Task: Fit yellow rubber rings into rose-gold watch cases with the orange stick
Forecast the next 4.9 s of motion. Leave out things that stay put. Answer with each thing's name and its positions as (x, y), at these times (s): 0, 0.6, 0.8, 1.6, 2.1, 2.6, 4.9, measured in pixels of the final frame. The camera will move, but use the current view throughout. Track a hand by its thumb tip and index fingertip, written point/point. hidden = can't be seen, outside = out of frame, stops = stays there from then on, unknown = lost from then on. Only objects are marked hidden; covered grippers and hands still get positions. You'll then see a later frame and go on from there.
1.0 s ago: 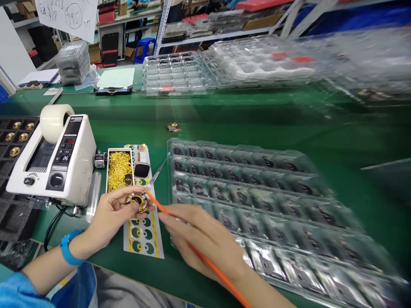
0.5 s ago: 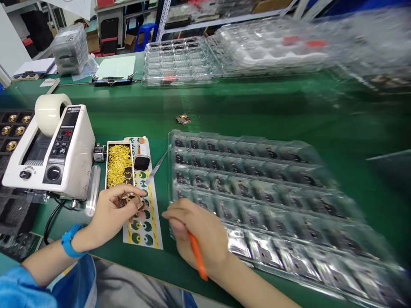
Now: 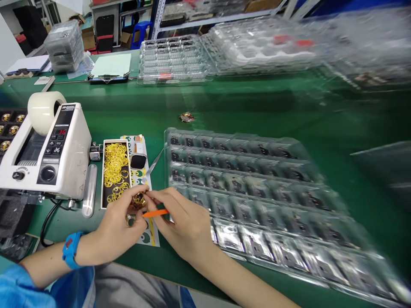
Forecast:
rose-gold watch case: (138, 201) (135, 198) (113, 178) (111, 180) (127, 187) (139, 193) hidden
orange stick: (156, 213) (175, 213) (173, 206) (286, 133) (264, 131) (171, 194) (166, 202)
small gray watch insert: hidden hidden hidden hidden (235, 142) (147, 200) hidden
left hand: (140, 214)/(151, 188) (134, 206)/(146, 184) (117, 187)/(119, 165) (113, 185)/(114, 166) (136, 196)/(142, 186) (150, 204)/(142, 215) unknown
right hand: (152, 198)/(148, 199) (150, 207)/(155, 218) (145, 201)/(150, 212) (266, 140)/(271, 143) (232, 147)/(239, 153) (142, 199)/(155, 205) (133, 185)/(136, 183)

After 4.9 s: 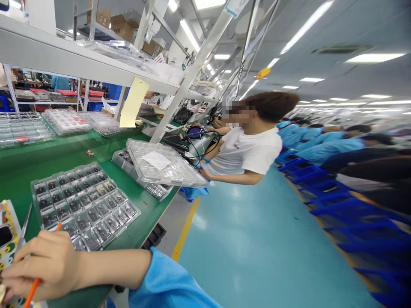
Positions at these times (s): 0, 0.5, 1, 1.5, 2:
orange stick: (42, 267) (33, 274) (47, 233) (41, 249) (38, 255)
small gray watch insert: hidden hidden (17, 246) (7, 283) (7, 286)
right hand: outside/(2, 276) (2, 264)/(9, 270) (21, 244)/(25, 250) (13, 274)/(15, 285) (14, 273)/(15, 288)

